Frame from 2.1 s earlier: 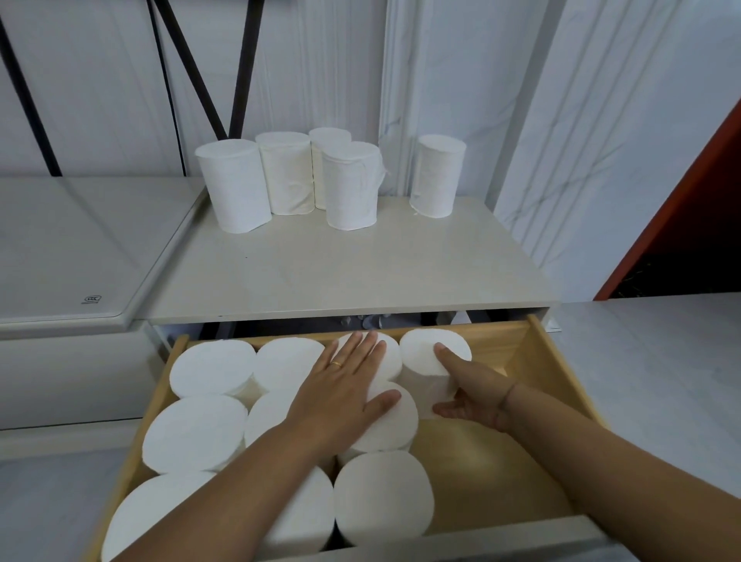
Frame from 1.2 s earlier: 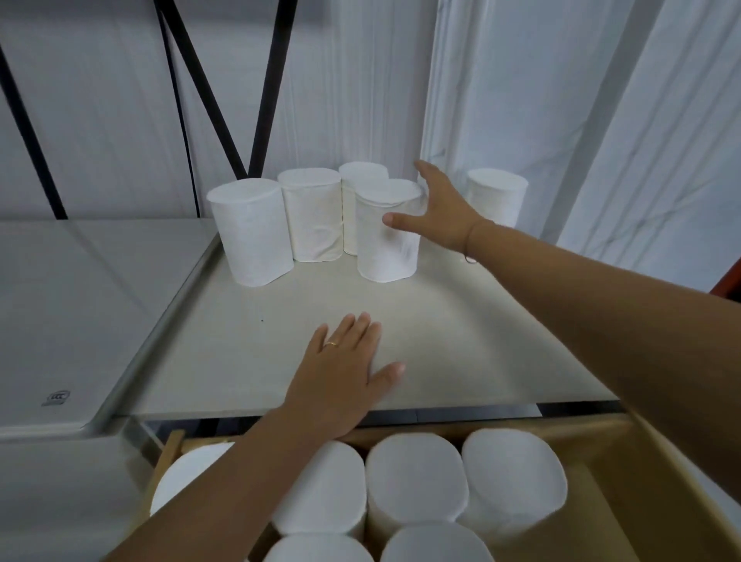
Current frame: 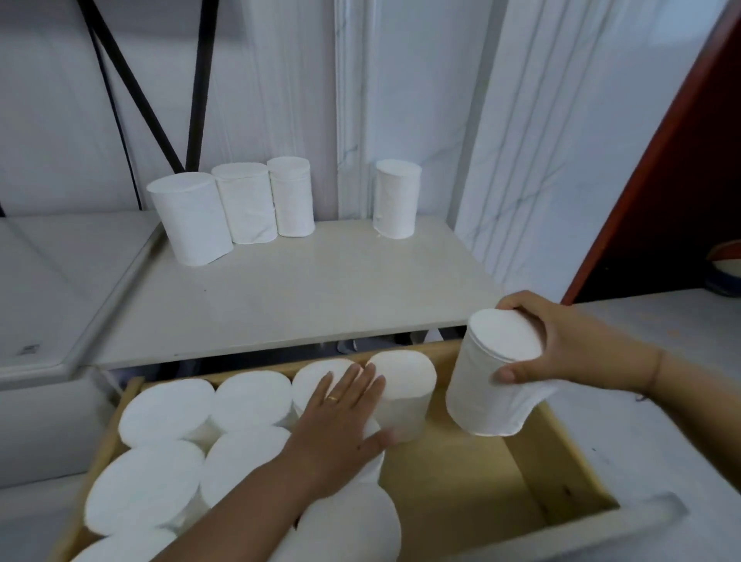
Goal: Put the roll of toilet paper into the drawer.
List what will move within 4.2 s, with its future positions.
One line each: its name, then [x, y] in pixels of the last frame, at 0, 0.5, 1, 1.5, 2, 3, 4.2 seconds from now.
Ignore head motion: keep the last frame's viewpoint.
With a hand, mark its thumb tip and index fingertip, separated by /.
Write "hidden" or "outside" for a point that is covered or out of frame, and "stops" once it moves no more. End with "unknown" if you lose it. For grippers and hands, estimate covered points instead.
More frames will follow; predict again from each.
white toilet paper roll: [496, 373] [468, 429] [422, 442] [417, 445] [426, 440] stops
white toilet paper roll: [191, 218] [191, 218] [191, 218] [191, 218] [191, 218] [194, 233] [482, 397]
left hand: [393, 423]/[382, 366] [392, 425]/[383, 368] [394, 425]/[383, 368] [394, 425]/[381, 368] [274, 335]/[265, 292] [215, 315]/[211, 285] [420, 434]/[406, 372]
right hand: [495, 377]/[488, 311] [464, 447]/[462, 374] [432, 425]/[432, 422] [420, 423]/[418, 420] [325, 279]/[327, 272] [159, 224]/[173, 187] [483, 419]/[466, 349]

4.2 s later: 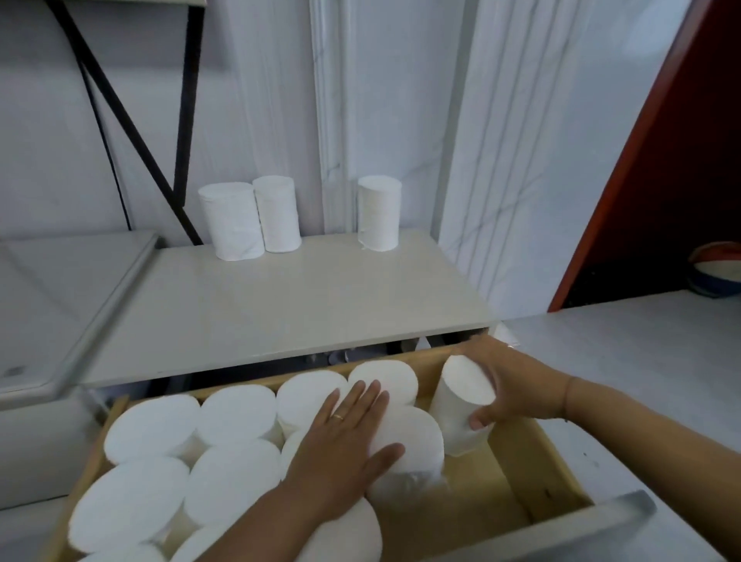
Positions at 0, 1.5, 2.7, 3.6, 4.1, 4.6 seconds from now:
white toilet paper roll: [462, 403] [471, 507] hidden hidden [424, 499] [424, 499]
white toilet paper roll: [379, 213] [379, 213] [379, 213] [386, 241] [470, 320] [461, 373]
left hand: [399, 442]/[387, 382] [398, 442]/[387, 382] [367, 311]/[357, 282] [366, 316]/[358, 286] [456, 272]/[456, 267] [456, 347]/[437, 327]
right hand: [461, 424]/[445, 357] [470, 499]/[455, 485] [380, 229]/[412, 209] [375, 221]/[400, 186] [482, 305]/[472, 248] [461, 334]/[458, 324]

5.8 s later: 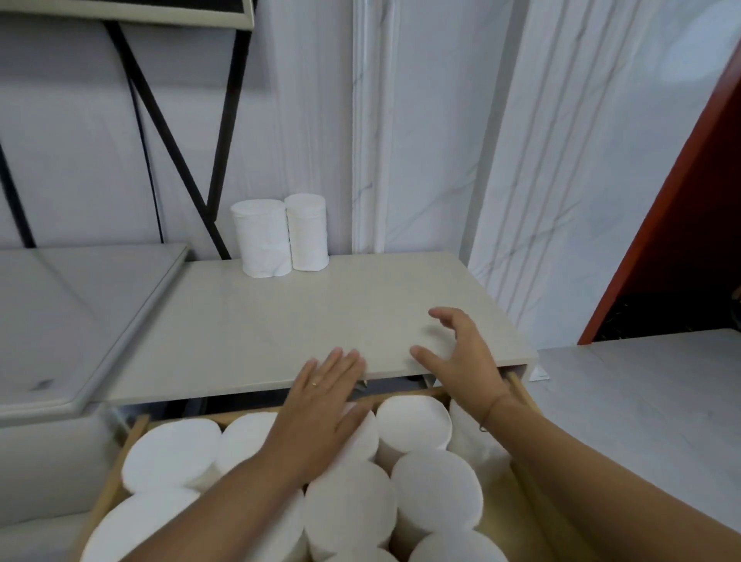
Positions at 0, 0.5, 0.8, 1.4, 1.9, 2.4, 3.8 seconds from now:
white toilet paper roll: [262, 238] [262, 238] [262, 238] [258, 266] [420, 365] [532, 480] [508, 482]
left hand: [368, 394]/[364, 349] [271, 334]/[261, 306] [268, 339]/[258, 306] [265, 334]/[257, 311] [314, 384]/[306, 348] [456, 467]/[439, 412] [373, 365]/[359, 322]
right hand: [413, 347]/[427, 311] [272, 247]/[292, 206] [248, 230]/[260, 190] [226, 254]/[249, 223] [408, 363]/[409, 298] [529, 492]/[506, 399] [408, 330]/[428, 280]

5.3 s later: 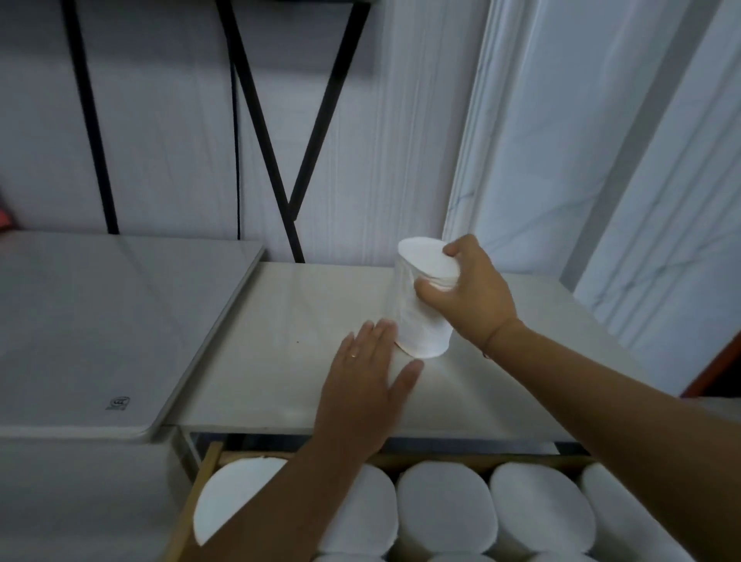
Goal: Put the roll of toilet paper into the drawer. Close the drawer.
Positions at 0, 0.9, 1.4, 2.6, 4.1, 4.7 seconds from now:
white toilet paper roll: [425, 297] outside outside outside outside hidden
wooden drawer with gray front: [434, 521] [434, 521] [434, 521] [434, 521] outside [436, 467]
left hand: [416, 361]/[392, 318] outside outside outside outside [418, 482]/[392, 393]
right hand: [416, 281]/[443, 252] outside outside outside outside [435, 486]/[472, 400]

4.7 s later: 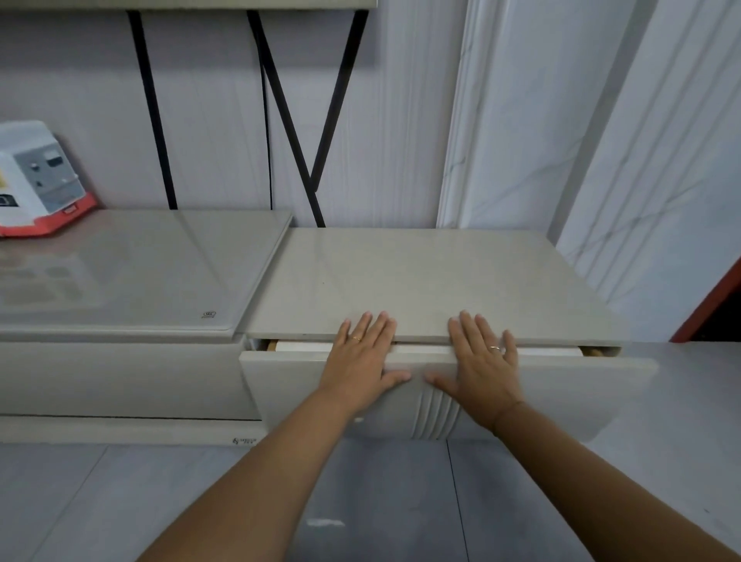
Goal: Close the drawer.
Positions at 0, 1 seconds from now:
left hand: [410, 367]/[393, 312] [397, 372]/[398, 328]
right hand: [423, 371]/[453, 317] [426, 357]/[454, 337]

